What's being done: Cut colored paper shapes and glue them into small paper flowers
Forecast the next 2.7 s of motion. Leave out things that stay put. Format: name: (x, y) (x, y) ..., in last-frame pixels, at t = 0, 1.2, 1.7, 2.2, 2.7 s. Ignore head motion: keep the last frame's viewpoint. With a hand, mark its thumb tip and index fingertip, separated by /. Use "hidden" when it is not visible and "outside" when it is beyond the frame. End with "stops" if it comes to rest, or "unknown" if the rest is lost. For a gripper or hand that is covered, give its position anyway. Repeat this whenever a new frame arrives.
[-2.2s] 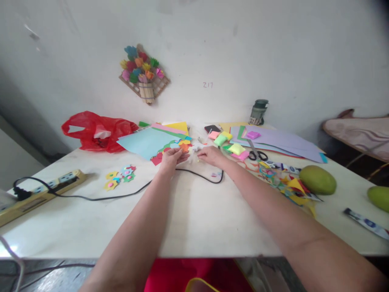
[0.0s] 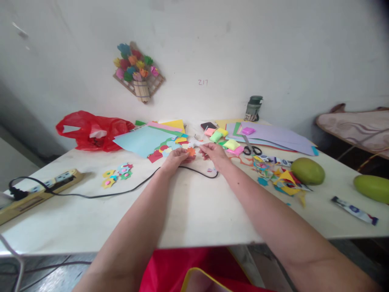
right hand: (198, 146)/(200, 149) (195, 151)/(194, 151) (194, 152)/(193, 151) (195, 153)/(193, 151) (196, 150)/(196, 151)

